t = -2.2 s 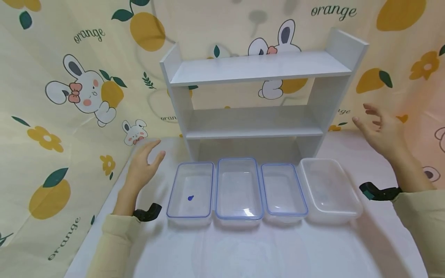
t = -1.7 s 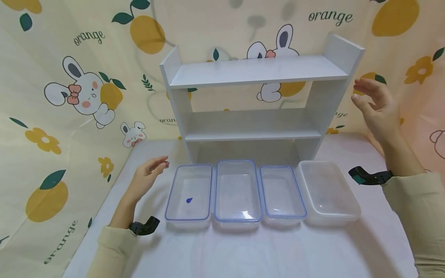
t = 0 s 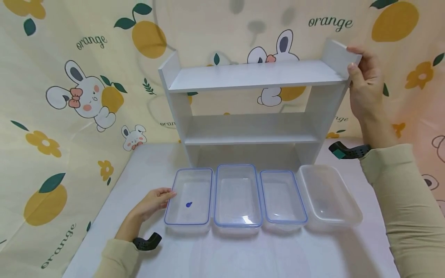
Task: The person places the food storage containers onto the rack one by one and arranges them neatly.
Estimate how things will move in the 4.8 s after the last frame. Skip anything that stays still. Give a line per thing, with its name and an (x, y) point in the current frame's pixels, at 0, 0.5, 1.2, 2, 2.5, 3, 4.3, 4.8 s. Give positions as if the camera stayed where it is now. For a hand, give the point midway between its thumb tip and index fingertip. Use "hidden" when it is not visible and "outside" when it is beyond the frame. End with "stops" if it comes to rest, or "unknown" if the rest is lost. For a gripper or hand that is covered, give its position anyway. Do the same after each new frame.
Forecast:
clear container with blue rim and blue valve: (190, 199) (190, 200) (189, 191) (196, 182) (201, 175) (207, 168) (223, 151) (222, 147)
left hand: (180, 193) (181, 195) (178, 183) (182, 175) (187, 169) (192, 161) (205, 146) (204, 142)

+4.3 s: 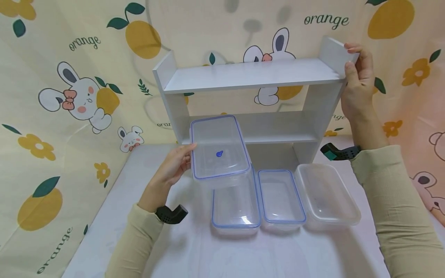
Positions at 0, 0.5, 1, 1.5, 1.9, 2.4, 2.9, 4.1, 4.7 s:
clear container with blue rim and blue valve: (219, 151) (218, 148) (220, 145) (219, 139) (219, 136) (220, 128) stops
left hand: (201, 147) (200, 143) (199, 148) (199, 145) (199, 141) (199, 135) (199, 137) (195, 148) (230, 152)

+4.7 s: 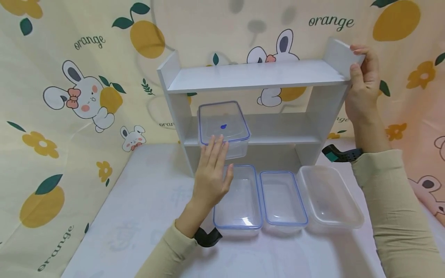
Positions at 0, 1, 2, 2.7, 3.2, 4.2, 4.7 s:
clear container with blue rim and blue valve: (223, 128) (215, 124) (205, 120) stops
left hand: (233, 153) (227, 145) (213, 144) (224, 168) (224, 176) (218, 183) (219, 187)

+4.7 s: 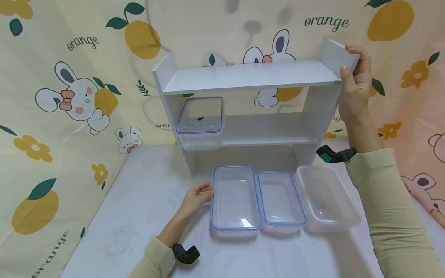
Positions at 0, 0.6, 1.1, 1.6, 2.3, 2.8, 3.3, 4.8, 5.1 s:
large clear container with blue rim: (235, 200) (235, 200) (236, 200) (235, 200) (235, 197) (235, 193) (238, 191) (251, 183) (252, 181)
left hand: (217, 188) (221, 196) (222, 198) (223, 199) (221, 196) (221, 191) (221, 190) (230, 180) (232, 177)

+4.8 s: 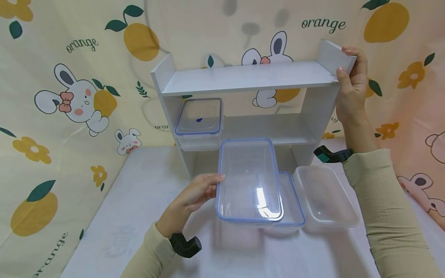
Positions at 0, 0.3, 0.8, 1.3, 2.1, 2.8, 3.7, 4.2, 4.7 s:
large clear container with blue rim: (249, 183) (250, 182) (257, 173) (261, 166) (262, 156) (265, 152) (264, 148) (264, 143) (266, 141)
left hand: (228, 181) (230, 177) (235, 170) (238, 164) (240, 154) (243, 151) (242, 146) stops

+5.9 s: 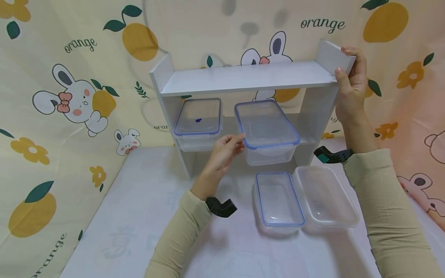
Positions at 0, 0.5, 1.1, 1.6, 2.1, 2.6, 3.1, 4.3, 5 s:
large clear container with blue rim: (266, 130) (266, 128) (267, 128) (267, 128) (266, 127) (265, 125) (263, 122) stops
left hand: (246, 137) (247, 136) (251, 144) (270, 156) (286, 156) (280, 150) (274, 147) (267, 174) (260, 180)

